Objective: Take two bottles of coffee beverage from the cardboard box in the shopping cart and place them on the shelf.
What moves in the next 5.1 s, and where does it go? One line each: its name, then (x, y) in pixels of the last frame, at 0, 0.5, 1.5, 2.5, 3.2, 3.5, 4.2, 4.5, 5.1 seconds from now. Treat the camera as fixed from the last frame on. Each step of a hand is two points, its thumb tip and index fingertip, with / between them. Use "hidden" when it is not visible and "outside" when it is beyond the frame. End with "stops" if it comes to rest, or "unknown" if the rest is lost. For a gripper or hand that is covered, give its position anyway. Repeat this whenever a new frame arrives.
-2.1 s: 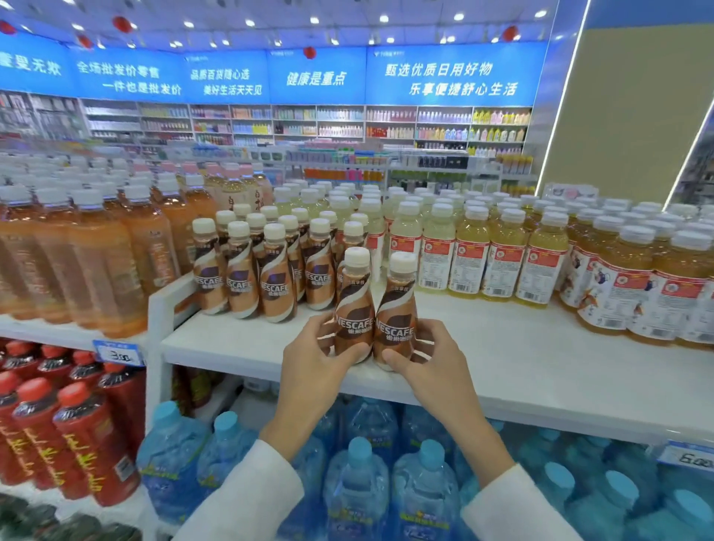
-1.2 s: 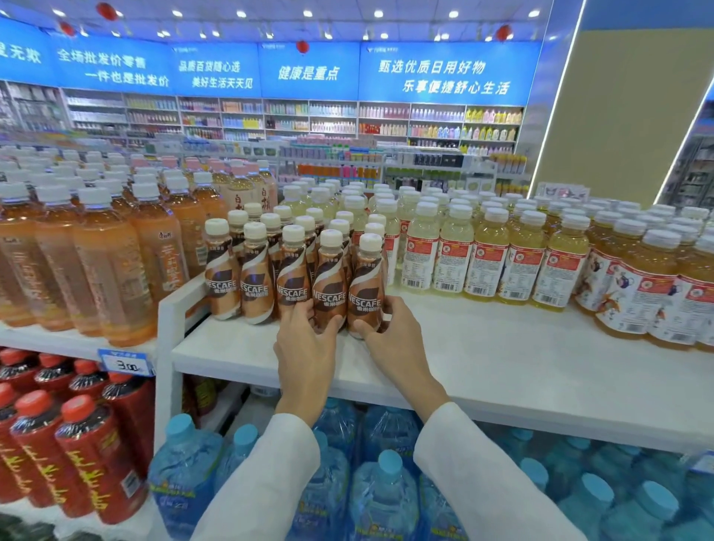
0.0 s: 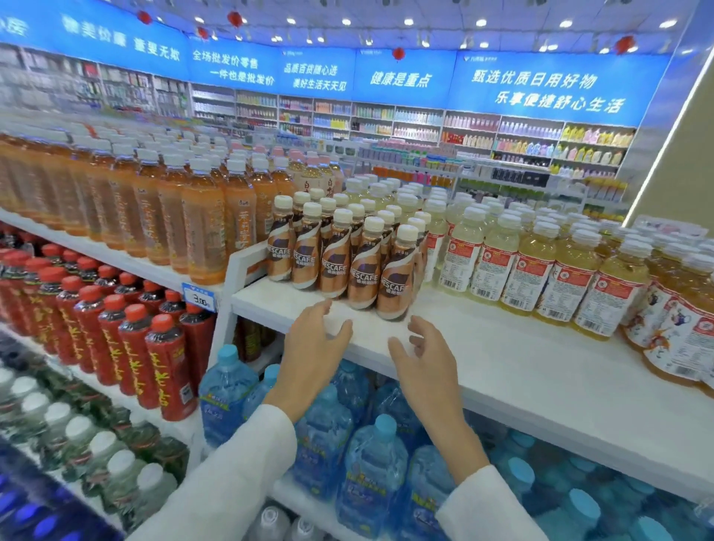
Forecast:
brown Nescafe coffee bottle: hidden hidden outside outside outside outside outside outside (348, 375)
brown Nescafe coffee bottle: hidden hidden outside outside outside outside outside (55, 485) (418, 387)
left hand: (346, 323)/(327, 304) outside outside outside outside outside outside outside (364, 428)/(359, 394)
right hand: (392, 339)/(408, 315) (217, 527)/(227, 486) outside outside outside outside outside (20, 517)/(47, 484) (391, 405)/(399, 386)

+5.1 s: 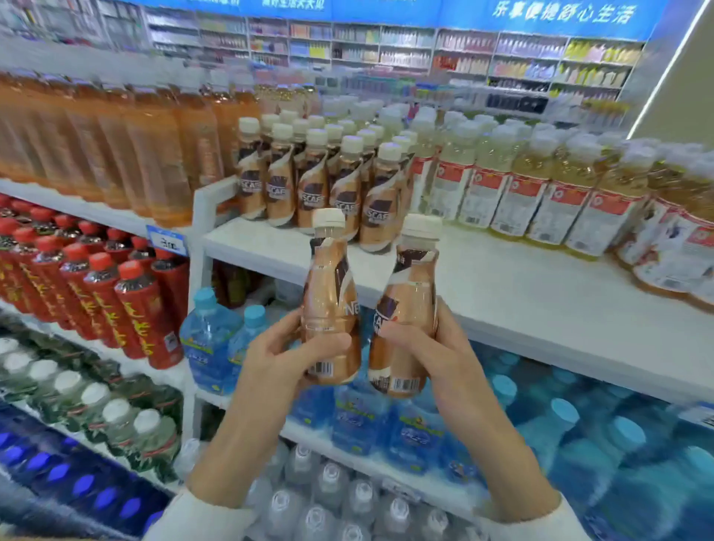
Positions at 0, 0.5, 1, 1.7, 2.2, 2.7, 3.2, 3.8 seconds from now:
brown Nescafe coffee bottle: (330, 301) (452, 230) (456, 236) (462, 240) (461, 240) (340, 217) (224, 184) (229, 178)
brown Nescafe coffee bottle: (405, 309) (517, 248) (514, 249) (509, 250) (509, 250) (385, 225) (264, 192) (270, 189)
left hand: (348, 352)/(344, 321) (467, 276)/(461, 246) (479, 280)/(441, 237) (471, 282)/(449, 243) (472, 286)/(446, 245) (344, 259)/(329, 223) (238, 218)/(224, 192) (241, 212)/(220, 191)
right hand: (376, 327)/(386, 309) (489, 257)/(507, 249) (480, 276)/(525, 255) (487, 292)/(514, 260) (487, 286)/(515, 257) (358, 261)/(380, 233) (249, 221)/(273, 201) (251, 215)/(287, 196)

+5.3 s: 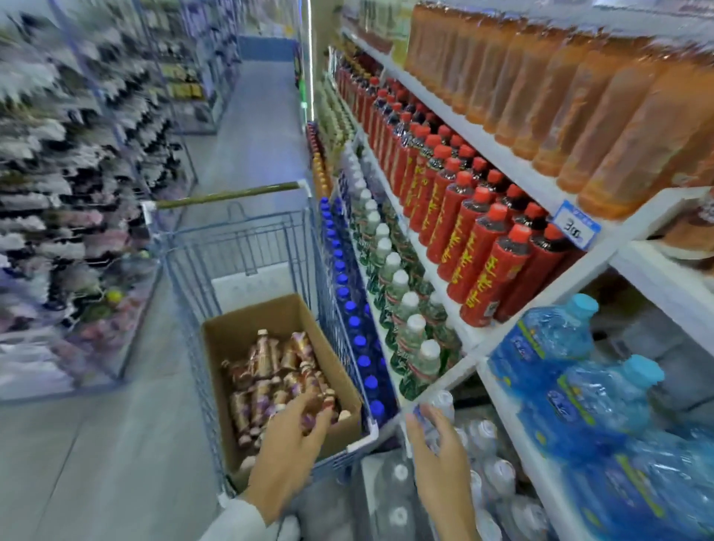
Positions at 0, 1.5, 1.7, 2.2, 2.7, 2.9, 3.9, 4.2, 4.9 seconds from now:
purple-label Nescafe coffee bottle: hidden (267, 409) (253, 391) (221, 374) (226, 375) (235, 351) outside hidden hidden
purple-label Nescafe coffee bottle: hidden (305, 382) (305, 382) (305, 382) (301, 387) (296, 347) outside hidden hidden
left hand: (327, 409)/(320, 395) (278, 407)/(272, 435) (259, 390)/(257, 408) (222, 379)/(229, 401) (225, 385)/(234, 397) (239, 356)/(250, 371) outside unknown
right hand: (404, 415)/(411, 402) (323, 393)/(326, 390) (318, 382)/(321, 381) (298, 379)/(315, 377) (289, 373)/(312, 376) (294, 363)/(318, 365) outside unknown

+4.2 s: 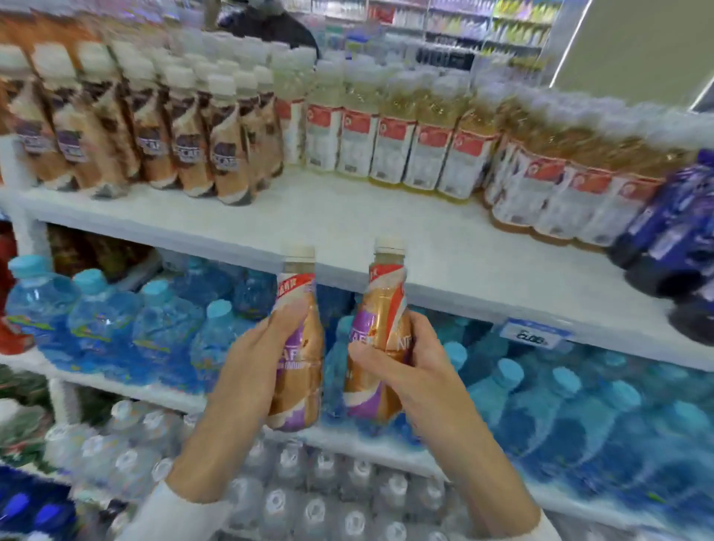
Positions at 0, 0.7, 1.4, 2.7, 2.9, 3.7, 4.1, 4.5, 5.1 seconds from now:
purple-label Nescafe coffee bottle: (296, 340) (383, 193) (380, 192) (324, 138) (323, 139) (323, 137) (317, 135) (317, 135) hidden
purple-label Nescafe coffee bottle: (378, 332) (442, 201) (431, 202) (358, 145) (358, 144) (358, 144) (354, 141) (354, 141) hidden
left hand: (318, 281)/(340, 305) (402, 179)/(393, 175) (387, 242)/(367, 205) (331, 181)/(318, 157) (332, 181)/(319, 157) (334, 180)/(316, 155) (320, 210)/(299, 186) (237, 294)/(234, 273) outside
right hand: (357, 342)/(375, 314) (413, 217)/(450, 191) (410, 246)/(436, 210) (342, 174)/(366, 163) (344, 174)/(365, 161) (345, 170)/(380, 156) (361, 215)/(387, 196) (337, 305)/(345, 275) (80, 525)/(72, 507)

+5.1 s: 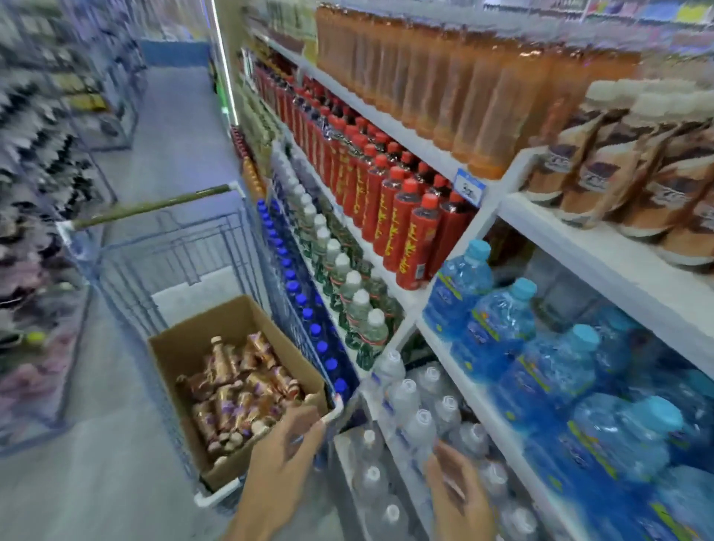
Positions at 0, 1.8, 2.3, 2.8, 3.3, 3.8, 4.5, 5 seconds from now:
purple-label Nescafe coffee bottle: (221, 360) (216, 338) (174, 345) (133, 346) (125, 319) (212, 306) (634, 514) outside
purple-label Nescafe coffee bottle: hidden (192, 369) (192, 369) (190, 379) (197, 349) (271, 318) outside outside
left hand: (324, 417)/(325, 405) (232, 349)/(213, 363) (191, 367)/(177, 372) (164, 369)/(149, 379) (156, 345)/(149, 341) (239, 330)/(239, 320) outside/(613, 490) outside
right hand: (416, 463)/(424, 449) (268, 370)/(269, 362) (229, 350)/(233, 352) (184, 386)/(211, 386) (201, 351)/(208, 365) (258, 331)/(280, 334) outside outside

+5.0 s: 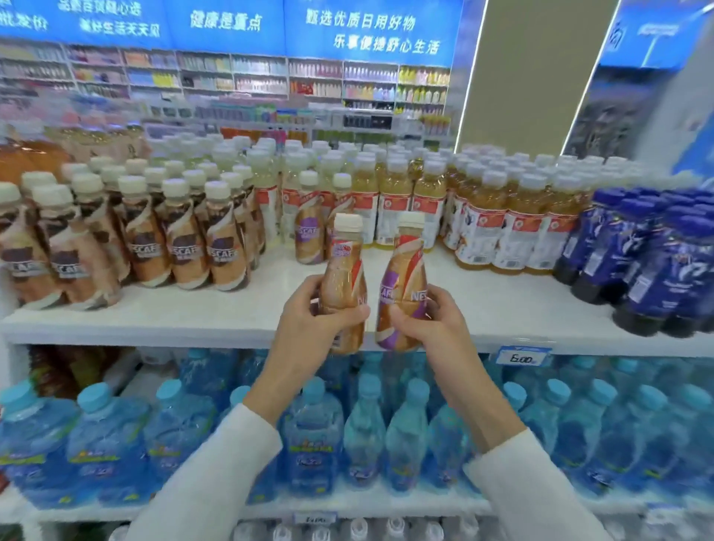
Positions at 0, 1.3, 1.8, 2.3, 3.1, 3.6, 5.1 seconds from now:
purple-label Nescafe coffee bottle: (344, 286) (373, 258) (378, 255) (380, 224) (373, 222) (374, 223) hidden
purple-label Nescafe coffee bottle: (403, 283) (415, 262) (416, 260) (410, 229) (404, 226) (403, 226) hidden
left hand: (367, 309)/(348, 281) (379, 297)/(370, 260) (392, 293)/(364, 266) (387, 257)/(365, 240) (379, 253)/(357, 239) (385, 259)/(351, 240) outside
right hand: (388, 312)/(405, 288) (392, 303)/(419, 267) (396, 296)/(426, 271) (392, 262)/(418, 239) (387, 253)/(413, 237) (395, 261)/(419, 242) outside

